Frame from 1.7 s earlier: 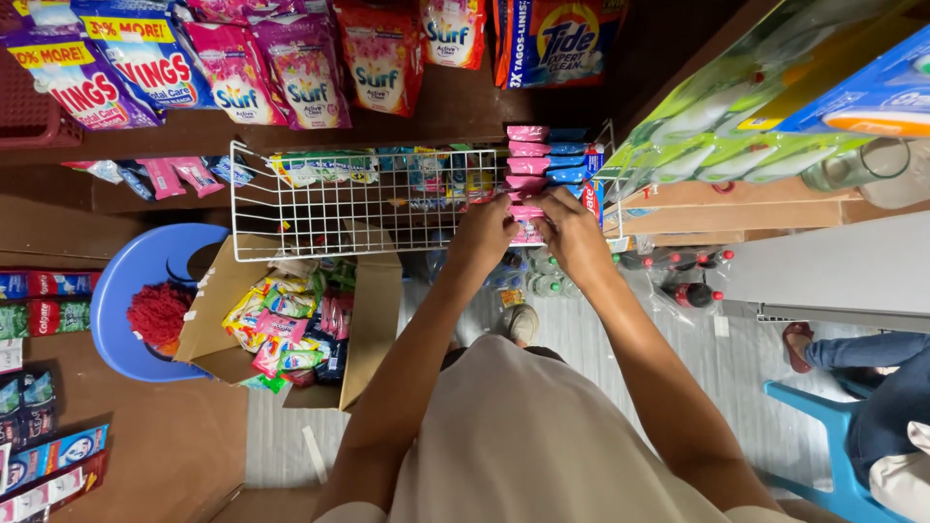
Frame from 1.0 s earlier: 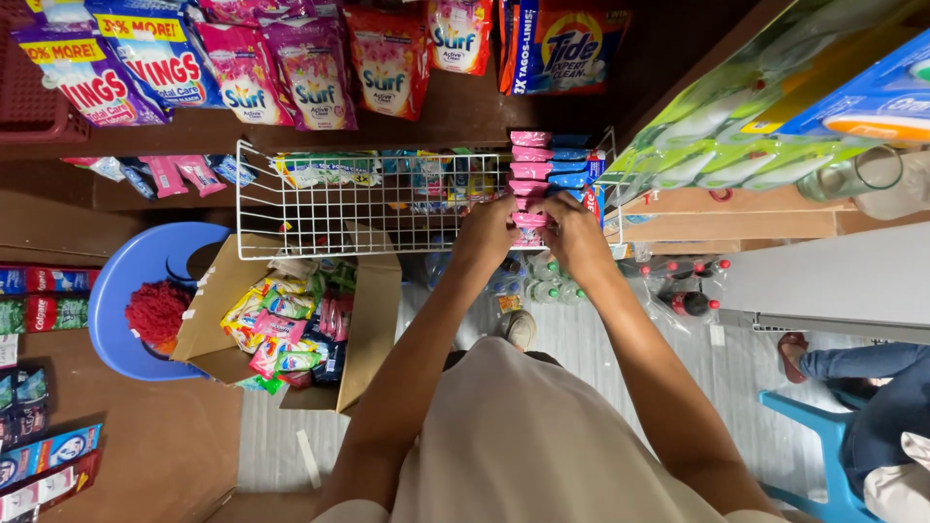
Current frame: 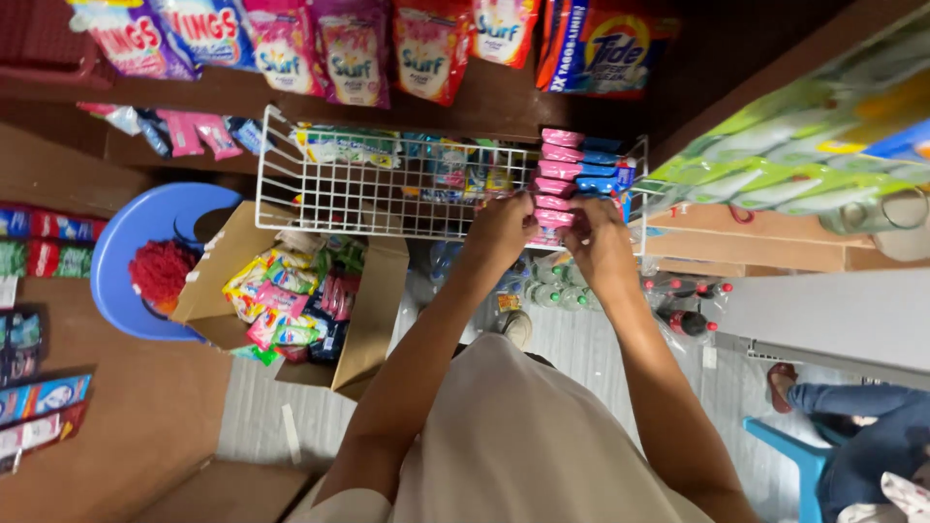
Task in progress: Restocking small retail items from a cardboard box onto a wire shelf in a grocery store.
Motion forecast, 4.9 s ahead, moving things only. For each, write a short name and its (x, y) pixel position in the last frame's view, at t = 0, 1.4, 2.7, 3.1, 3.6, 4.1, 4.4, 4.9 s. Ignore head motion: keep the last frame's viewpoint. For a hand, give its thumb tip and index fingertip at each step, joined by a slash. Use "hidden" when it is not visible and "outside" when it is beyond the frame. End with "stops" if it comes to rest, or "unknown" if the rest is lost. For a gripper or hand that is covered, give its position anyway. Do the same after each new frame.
pink soap packet: (280, 299) (278, 298) (591, 172) (576, 140) (576, 136) (573, 150) stops
left hand: (537, 224)/(522, 217) (285, 295)/(267, 306) (549, 152)/(555, 118) (567, 177)/(570, 149) (566, 181)/(559, 154) (570, 177)/(566, 137) (573, 169)/(564, 143) (567, 158)/(570, 144)
right hand: (565, 233)/(570, 204) (383, 320)/(376, 302) (599, 190)/(615, 170) (589, 149)/(595, 133) (587, 138)/(584, 124) (588, 149)/(585, 145) (611, 151)/(601, 120) (612, 150)/(608, 141)

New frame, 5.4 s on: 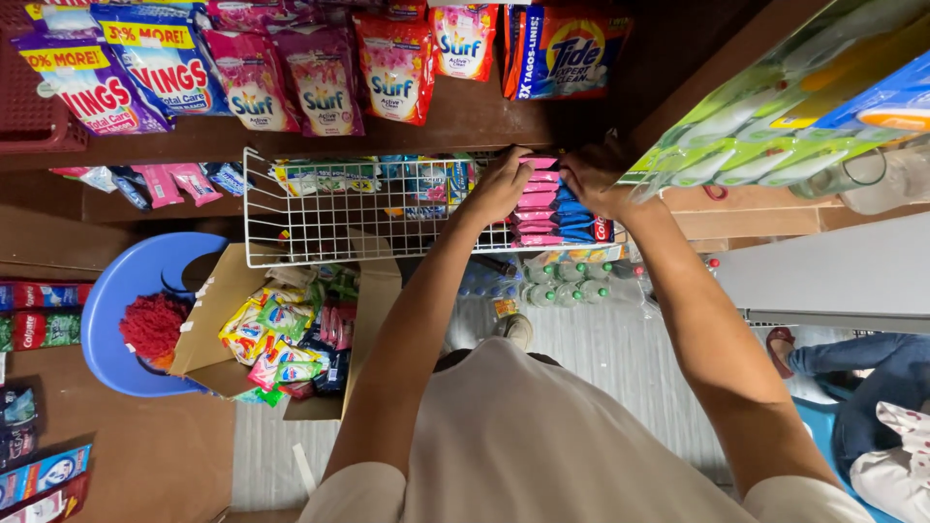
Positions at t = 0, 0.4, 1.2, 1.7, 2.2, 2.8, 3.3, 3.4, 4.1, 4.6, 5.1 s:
left hand: (530, 165)/(529, 151) (528, 164)/(527, 152) (538, 154)/(534, 149) (534, 158)/(536, 148) (533, 168)/(517, 142) (353, 359)/(362, 368) (340, 406)/(330, 393) (349, 398)/(336, 390) (343, 332)/(308, 323) (342, 328)/(318, 318) (345, 354)/(317, 347)
right hand: (562, 173)/(566, 160) (554, 181)/(561, 161) (550, 178)/(557, 170) (552, 173)/(562, 163) (550, 220)/(570, 174) (413, 352)/(407, 343) (382, 370)/(350, 371) (384, 378)/(347, 372) (384, 382)/(355, 364) (379, 376)/(357, 358) (371, 373)/(355, 360)

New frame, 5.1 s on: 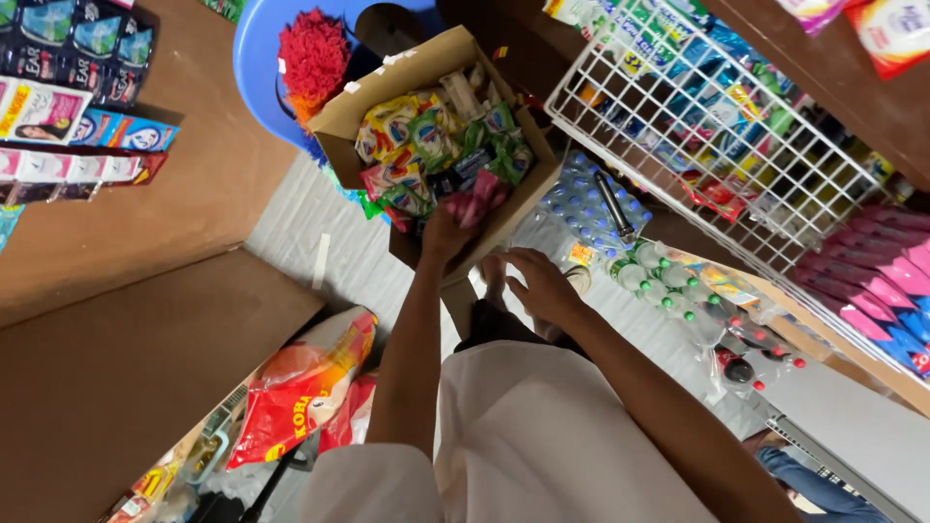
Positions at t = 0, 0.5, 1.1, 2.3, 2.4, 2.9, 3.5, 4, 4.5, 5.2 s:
pink soap packet: (471, 203) (481, 253) (530, 274) (791, 386) (800, 386) outside outside outside outside outside
pink soap packet: (477, 208) (475, 256) (511, 279) (712, 167) (721, 161) (685, 149) (649, 144) stops
pink soap packet: (465, 200) (471, 246) (505, 260) (717, 142) (726, 135) (688, 121) (654, 105) stops
left hand: (476, 230)/(454, 201) (497, 284)/(497, 251) (530, 290)/(526, 260) (737, 199)/(767, 142) (734, 209)/(742, 158) (700, 184)/(720, 138) outside (927, 296)/(923, 271) (927, 302)/outside (923, 296)/outside
right hand: (508, 281)/(501, 256) (510, 269)/(508, 244) (540, 287)/(543, 273) (799, 404)/(818, 385) (805, 406)/(825, 391) (917, 433)/outside outside outside outside (925, 279)/outside

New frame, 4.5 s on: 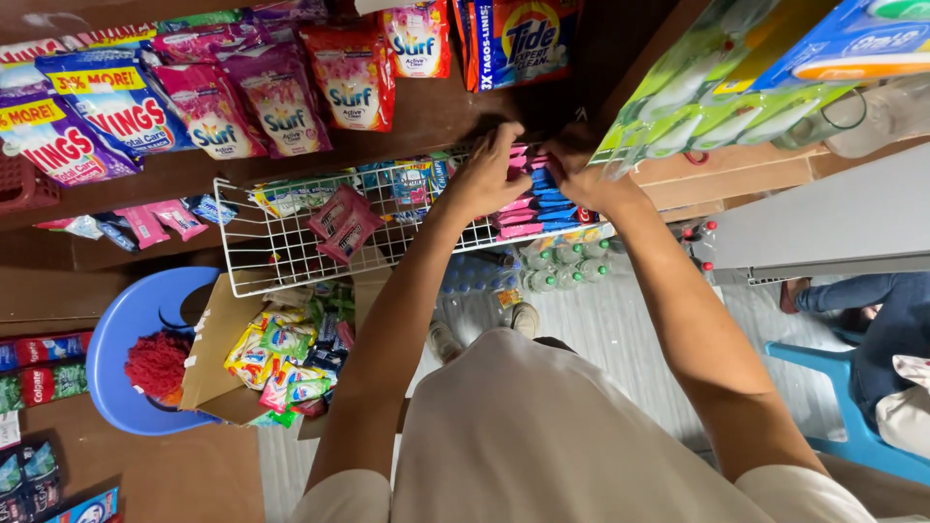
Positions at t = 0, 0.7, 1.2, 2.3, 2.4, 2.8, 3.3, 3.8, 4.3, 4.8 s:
left hand: (529, 177)/(522, 132) (527, 175)/(523, 131) (497, 151)/(481, 130) (472, 146)/(504, 152) (469, 148)/(503, 153) (456, 198)/(464, 179) (346, 328)/(349, 284) (337, 370)/(335, 373) (330, 340)/(324, 334) (328, 330)/(317, 335)
right hand: (549, 165)/(546, 148) (536, 161)/(534, 143) (557, 178)/(551, 143) (570, 217)/(578, 185) (568, 218)/(573, 188) (512, 277)/(505, 232) (396, 332)/(379, 288) (334, 352)/(319, 351) (327, 364)/(317, 355) (350, 354)/(343, 346)

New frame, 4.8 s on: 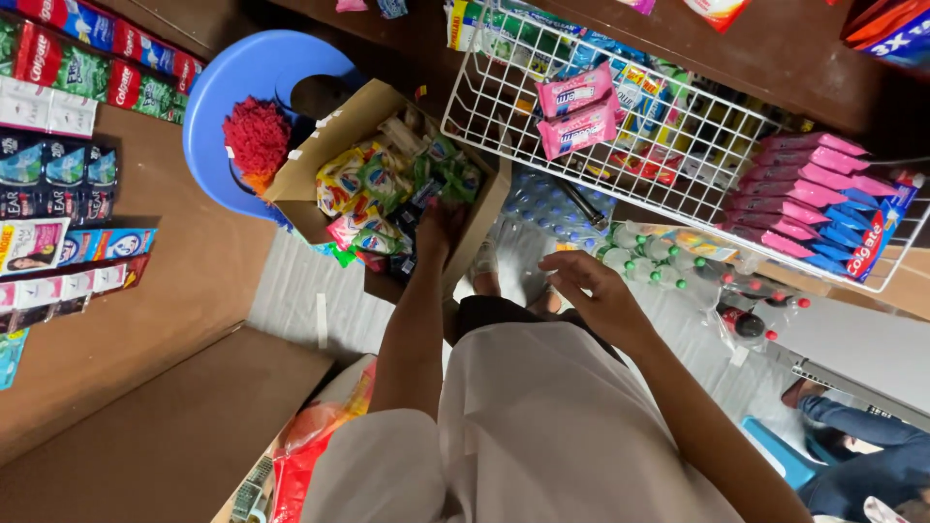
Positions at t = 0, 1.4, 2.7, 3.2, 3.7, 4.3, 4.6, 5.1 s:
pink soap packet: hidden (696, 264) outside (913, 183) (904, 176) (919, 180) stops
left hand: (461, 210)/(443, 207) (729, 290)/(722, 252) (926, 173)/outside (894, 176)/(900, 167) (889, 168)/(899, 155) outside/(910, 146) (705, 227)/(680, 240) (470, 289)/(463, 283)
right hand: (555, 281)/(545, 265) (734, 307)/(735, 287) (901, 307)/(913, 289) (918, 288)/outside (878, 284)/(902, 262) (850, 288)/(868, 266) (770, 294)/(777, 275) (611, 295)/(603, 283)

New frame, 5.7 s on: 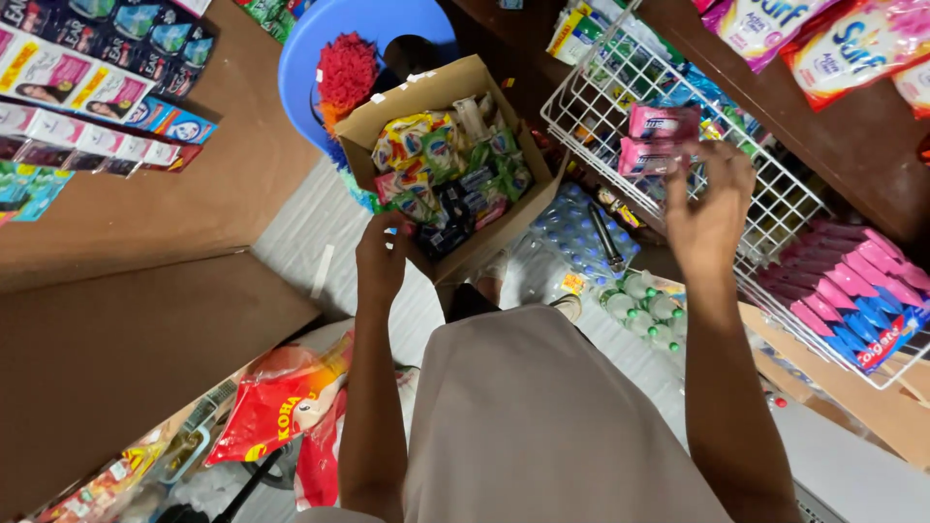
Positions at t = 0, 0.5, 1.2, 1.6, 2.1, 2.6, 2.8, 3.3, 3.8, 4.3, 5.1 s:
pink soap packet: (657, 157) (645, 157) (639, 168) (716, 182) outside outside outside outside outside outside outside
pink soap packet: (663, 122) (663, 122) (663, 122) (663, 122) (663, 122) (663, 122) (663, 122) (663, 122) (663, 122) (663, 122) (680, 138)
left hand: (405, 229)/(403, 220) (458, 188)/(458, 175) (622, 178)/(632, 162) (704, 193)/(737, 158) outside (929, 281)/outside (915, 280)/outside (904, 268)/(923, 257) (904, 272)/(914, 255) outside (677, 141)/(691, 108)
right hand: (673, 167)/(689, 156) (651, 151)/(697, 143) (650, 183)/(674, 166) (689, 189)/(713, 169) (861, 336)/(910, 332) (877, 378)/(911, 375) (866, 373)/(901, 368) (908, 327)/(927, 325) (929, 304)/outside outside (856, 339)/(880, 332)

